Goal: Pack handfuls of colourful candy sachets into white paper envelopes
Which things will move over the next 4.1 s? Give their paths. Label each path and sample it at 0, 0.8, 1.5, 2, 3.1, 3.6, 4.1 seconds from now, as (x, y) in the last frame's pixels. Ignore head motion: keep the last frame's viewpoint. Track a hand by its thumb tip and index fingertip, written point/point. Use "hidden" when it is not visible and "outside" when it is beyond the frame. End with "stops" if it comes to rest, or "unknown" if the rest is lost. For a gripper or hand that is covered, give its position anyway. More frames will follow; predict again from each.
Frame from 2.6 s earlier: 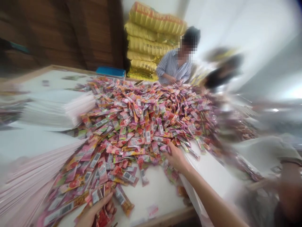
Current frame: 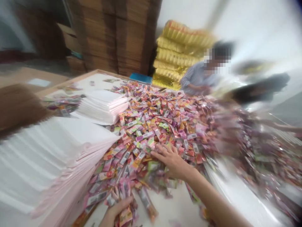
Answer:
handful of colourful candy sachets: (124, 207) (124, 208) (123, 206) (125, 204) (172, 198) (162, 213) hidden
left hand: (134, 197)/(134, 201) (132, 196)/(132, 193) (133, 197)/(131, 194) (135, 197)/(132, 191) (174, 194)/(169, 182) (175, 223)/(171, 199) unknown
right hand: (166, 171)/(154, 153) (187, 195)/(186, 189) (198, 164)/(197, 161) unknown

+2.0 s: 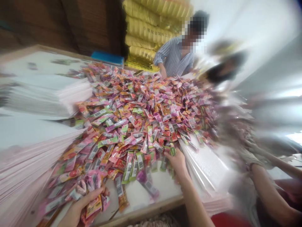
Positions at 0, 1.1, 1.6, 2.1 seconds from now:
handful of colourful candy sachets: (93, 201) (141, 181) (131, 198) hidden
left hand: (105, 191)/(102, 185) (143, 177)/(141, 166) (142, 203)/(141, 182) unknown

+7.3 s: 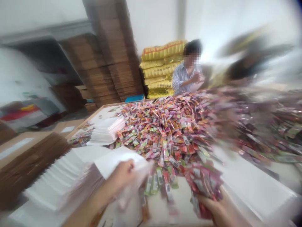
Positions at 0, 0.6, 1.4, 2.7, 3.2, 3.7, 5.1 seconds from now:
handful of colourful candy sachets: hidden (178, 188) (179, 193) (170, 203) hidden hidden hidden
white paper envelope: (122, 165) (145, 169) (169, 147) (163, 174) (180, 210) (186, 222) (180, 207)
left hand: (133, 170)/(134, 171) (169, 174)/(170, 179) (162, 173)/(160, 157) (169, 208)/(171, 192) outside outside outside

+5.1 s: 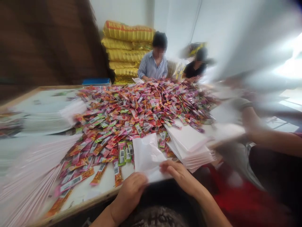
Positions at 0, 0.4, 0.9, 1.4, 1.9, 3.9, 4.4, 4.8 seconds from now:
white paper envelope: (150, 158) (145, 156) (145, 133) hidden hidden hidden hidden hidden
handful of green and red candy sachets: hidden hidden hidden hidden (120, 148) (106, 184) (125, 157) (135, 143)
left hand: (144, 183)/(149, 182) (135, 165)/(135, 170) unknown
right hand: (172, 170)/(166, 173) (161, 159)/(166, 159) (157, 145)/(156, 143) (177, 104)/(176, 105) (158, 134)/(157, 133) (124, 157)/(127, 159) (122, 155)/(122, 153) (149, 141)/(154, 140)

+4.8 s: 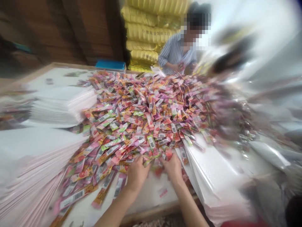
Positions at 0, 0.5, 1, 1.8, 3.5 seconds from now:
handful of green and red candy sachets: (148, 160) (143, 182) (120, 184) outside outside
left hand: (150, 163)/(147, 162) (153, 186)/(153, 169) (136, 190)/(134, 177) outside outside
right hand: (163, 158)/(169, 157) (151, 169)/(147, 166) (137, 155)/(136, 151) (114, 157)/(115, 158) (72, 212)/(64, 215)

